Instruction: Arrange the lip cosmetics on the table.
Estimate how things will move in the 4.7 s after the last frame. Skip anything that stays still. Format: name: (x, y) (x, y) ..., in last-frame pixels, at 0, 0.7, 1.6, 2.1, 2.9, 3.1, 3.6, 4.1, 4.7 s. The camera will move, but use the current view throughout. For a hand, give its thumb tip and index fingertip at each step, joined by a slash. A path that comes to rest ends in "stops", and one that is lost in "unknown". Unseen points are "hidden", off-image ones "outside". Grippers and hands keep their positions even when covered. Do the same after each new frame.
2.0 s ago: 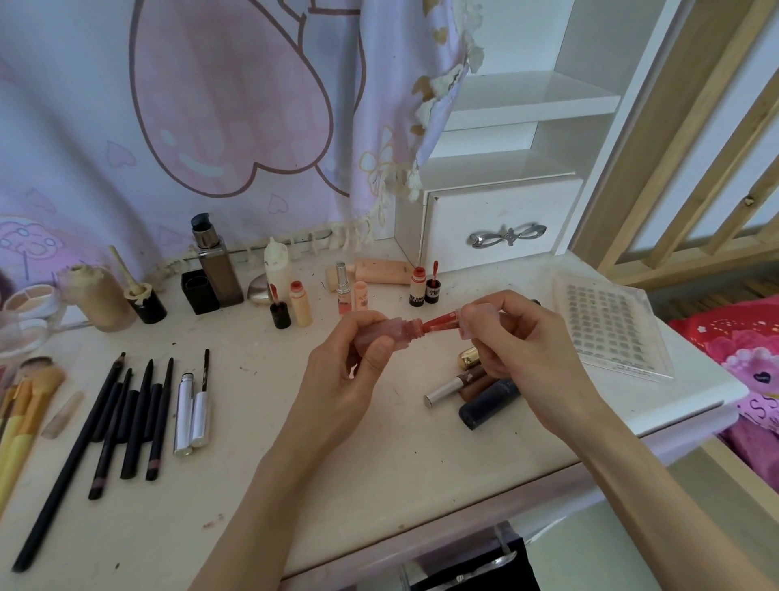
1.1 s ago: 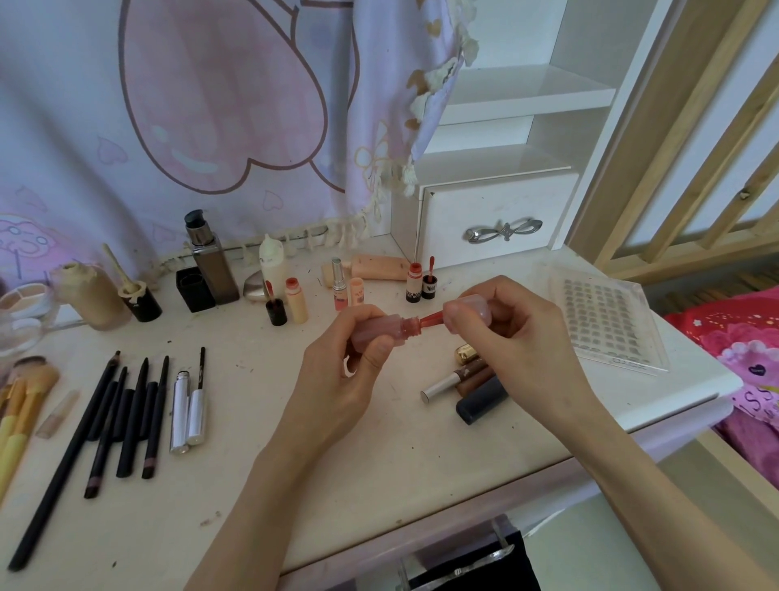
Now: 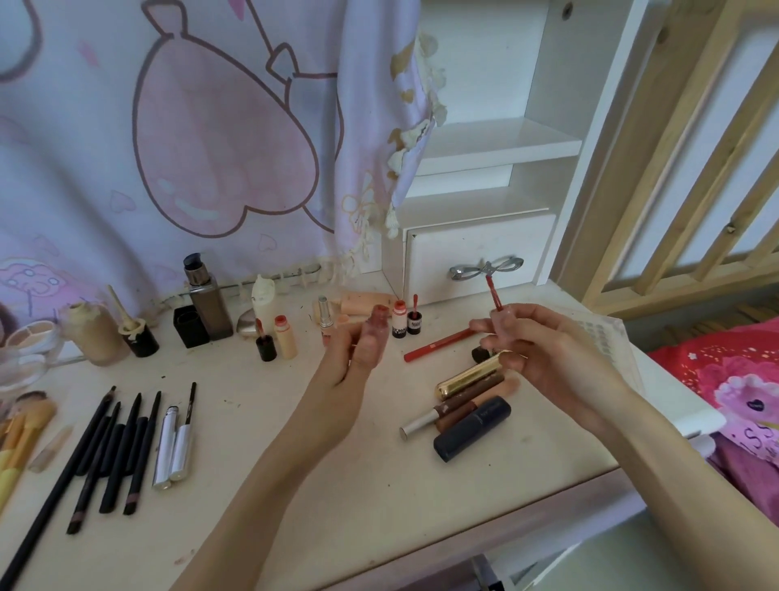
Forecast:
pink lip gloss bottle: (374, 331) (465, 302) (461, 300) stops
pink lip gloss applicator cap: (500, 312) (489, 296) (476, 302) stops
red liner pen: (446, 341) (446, 341) (446, 341) (455, 338) (314, 353) (282, 358) (283, 381) (298, 398) (277, 401)
red liner pen cap: (416, 353) (416, 353) (431, 350) (439, 348) (267, 360) (224, 370) (188, 380) (211, 406) (219, 414)
left hand: (373, 331)/(384, 339) (469, 297)/(463, 312) (460, 309)/(463, 307) (418, 341)/(420, 338) (261, 346)/(262, 344) (211, 357)/(210, 369) (174, 359)/(174, 368) (206, 398)/(197, 409) (213, 405)/(207, 413)
right hand: (492, 318)/(487, 314) (484, 303)/(486, 296) (495, 299)/(491, 288) (492, 322)/(480, 311) (276, 375)/(262, 399) (226, 384)/(226, 411) (178, 410)/(203, 414) (241, 387)/(237, 396) (229, 384)/(243, 401)

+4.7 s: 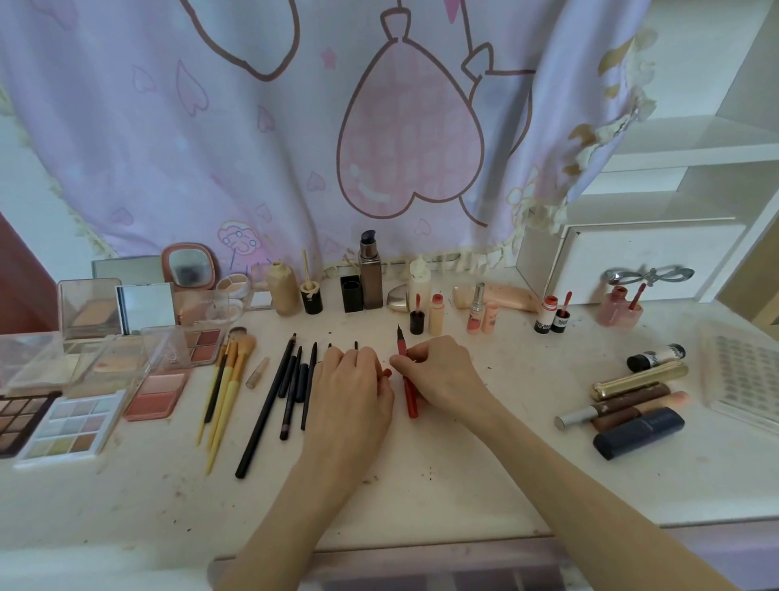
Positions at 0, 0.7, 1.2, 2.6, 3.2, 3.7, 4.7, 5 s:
red liner pen: (408, 375) (390, 368) (396, 370) (348, 382) stops
red liner pen cap: (386, 373) (367, 373) (353, 373) (333, 387) stops
brown lip gloss tube: (632, 398) (632, 398) (632, 398) (632, 398) (632, 398) (632, 398) (609, 378) (614, 380)
white-capped lip gloss wand: (576, 417) (576, 417) (576, 417) (576, 417) (576, 417) (564, 404) (540, 378) (558, 366)
silver mascara tube: (345, 393) (345, 393) (364, 374) hidden hidden (391, 382) stops
silver-handled mascara wand: (357, 390) (357, 390) (380, 379) hidden hidden (419, 371) stops
left hand: (386, 363)/(379, 369) (330, 370)/(322, 380) (356, 369)/(346, 380) (293, 388)/(300, 360) (316, 392)/(318, 351) (438, 388)/(444, 346) (538, 378)/(547, 373) (553, 355)/(573, 352)
right hand: (392, 349)/(397, 366) (374, 342)/(378, 346) (386, 344)/(387, 348) (334, 349)/(346, 339) (345, 366)/(334, 367) (468, 371)/(455, 349) (651, 410)/(662, 389) (656, 379)/(632, 383)

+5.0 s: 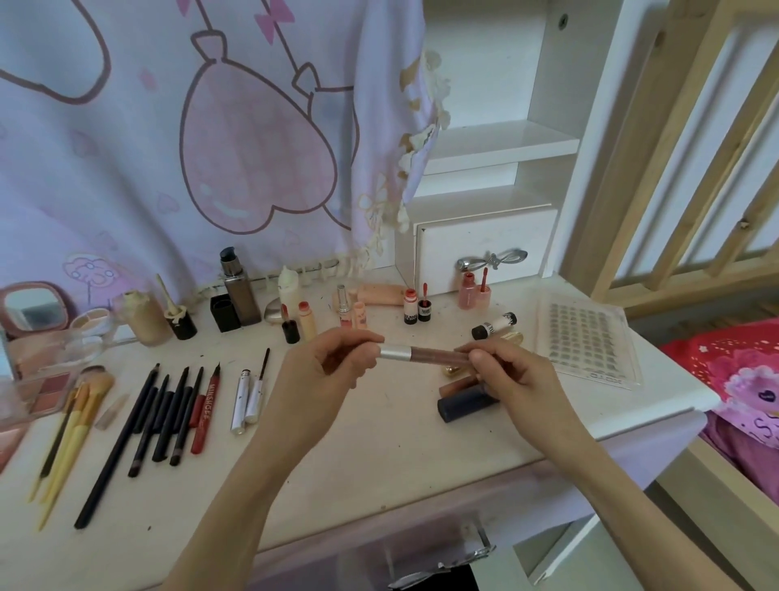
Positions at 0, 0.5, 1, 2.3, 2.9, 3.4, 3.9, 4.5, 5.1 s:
brown lip gloss tube: (442, 357) (401, 389) (379, 396) (366, 403) (375, 386) (390, 379) (383, 390) (343, 392) (328, 384)
white-capped lip gloss wand: (394, 352) (360, 366) (332, 390) (310, 404) (307, 399) (282, 399) (265, 361) (329, 249) (405, 298)
left hand: (376, 344)/(387, 338) (344, 332)/(356, 357) (330, 370)/(344, 375) (331, 414)/(322, 409) (309, 393)/(308, 397) (272, 401)/(279, 392) (257, 344)/(256, 336) (324, 383)/(313, 362) (328, 400)/(331, 391)
right hand: (472, 350)/(455, 357) (394, 371)/(377, 411) (356, 404)/(365, 415) (348, 401)/(345, 406) (363, 394)/(357, 381) (380, 387)/(372, 374) (365, 396)/(359, 386) (341, 375)/(326, 370) (394, 258)/(395, 296)

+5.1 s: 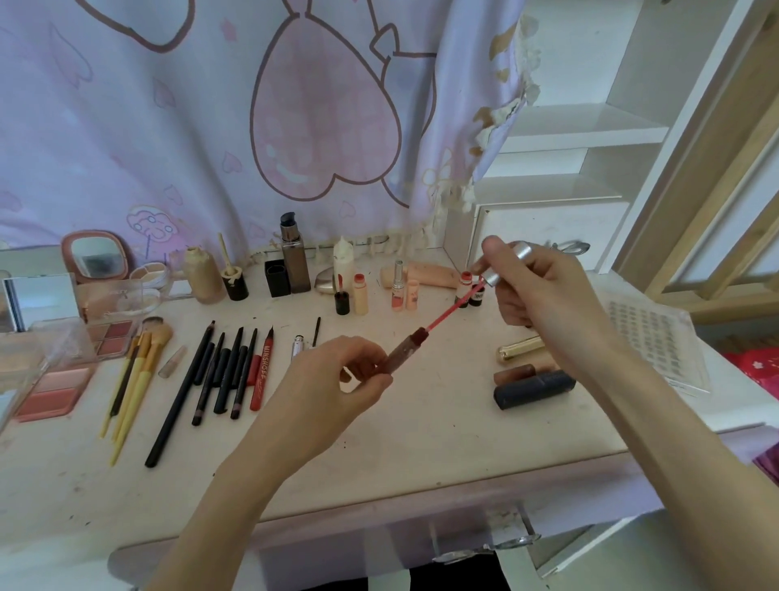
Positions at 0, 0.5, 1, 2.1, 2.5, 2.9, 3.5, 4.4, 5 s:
brown lip gloss tube: (396, 357) (363, 345) (374, 346) (360, 347) (358, 346) (351, 360) (346, 374) (347, 379) (383, 384)
white-capped lip gloss wand: (491, 277) (510, 301) (513, 304) (510, 304) (421, 349) (398, 361) (373, 374) (357, 381) (395, 379)
left hand: (393, 373)/(400, 364) (350, 353)/(363, 345) (360, 349)/(371, 344) (350, 355)/(356, 344) (362, 349)/(360, 341) (357, 353)/(349, 362) (350, 364)/(353, 356) (353, 375)/(357, 360) (478, 384)/(478, 349)
right hand: (483, 233)/(476, 274) (513, 272)/(510, 311) (517, 276)/(505, 311) (518, 287)/(499, 299) (424, 359)/(418, 344) (403, 365)/(401, 363) (380, 365)/(383, 382) (376, 386)/(369, 374) (545, 393)/(529, 369)

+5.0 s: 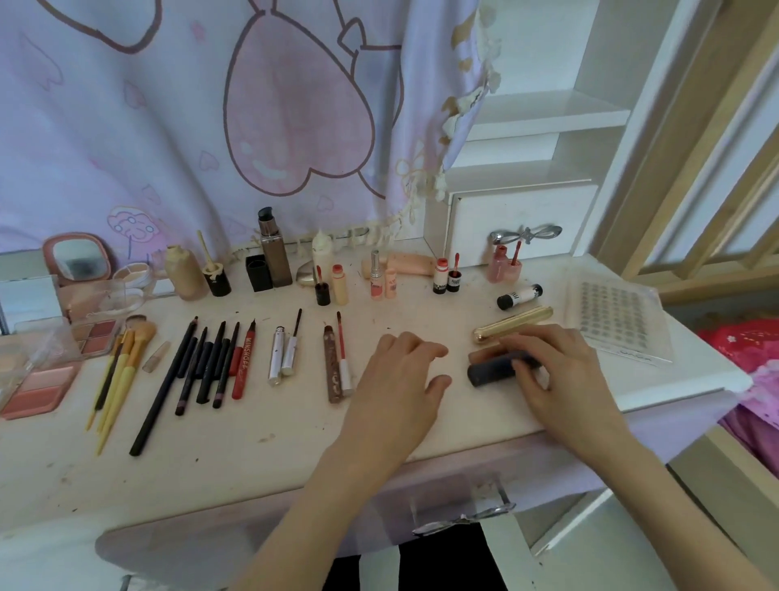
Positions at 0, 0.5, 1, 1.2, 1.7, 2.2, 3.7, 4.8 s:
navy lipstick: (488, 370) (501, 376) (501, 315) (484, 311) (459, 299) (428, 284) (462, 279) (462, 279)
navy lipstick cap: (525, 361) (546, 374) (540, 337) (525, 333) (515, 325) (497, 288) (475, 287) (475, 287)
left hand: (451, 362)/(451, 330) (496, 374)/(493, 352) (495, 319)/(513, 304) (476, 314)/(494, 298) (445, 301)/(454, 282) (414, 295)/(425, 290) (433, 307)/(427, 282) (502, 297)/(498, 266)
right hand: (517, 370)/(502, 348) (514, 386)/(514, 366) (496, 339)/(493, 334) (479, 335)/(481, 332) (474, 335)/(480, 314) (473, 281)/(470, 274) (495, 277)/(487, 268) (514, 271)/(501, 281)

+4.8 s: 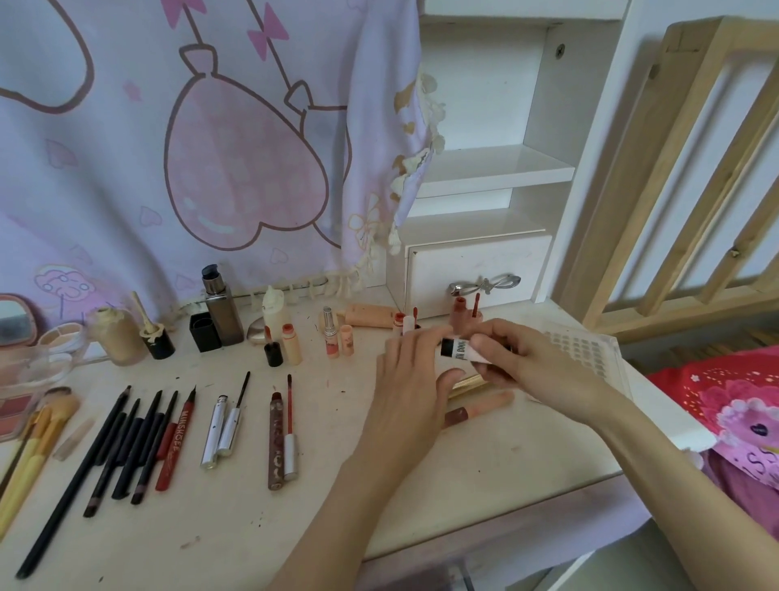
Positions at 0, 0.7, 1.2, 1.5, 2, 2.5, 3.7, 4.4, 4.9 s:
white lip tint with black ends: (467, 350) (451, 387) (451, 403) (448, 415) (440, 423) (437, 429) (433, 426) (403, 393) (410, 415)
left hand: (455, 361)/(450, 328) (423, 376)/(438, 421) (463, 426)/(448, 379) (427, 421)/(423, 421) (423, 440)/(420, 420) (414, 435)/(413, 427) (410, 430)/(404, 431) (418, 422)/(413, 403) (404, 429)/(408, 414)
right hand: (465, 334)/(455, 342) (463, 354)/(454, 382) (472, 371)/(458, 398) (457, 400)/(442, 406) (458, 415)/(440, 423) (456, 409)/(447, 433) (451, 432)/(442, 409) (422, 422)/(405, 415) (440, 384)/(441, 394)

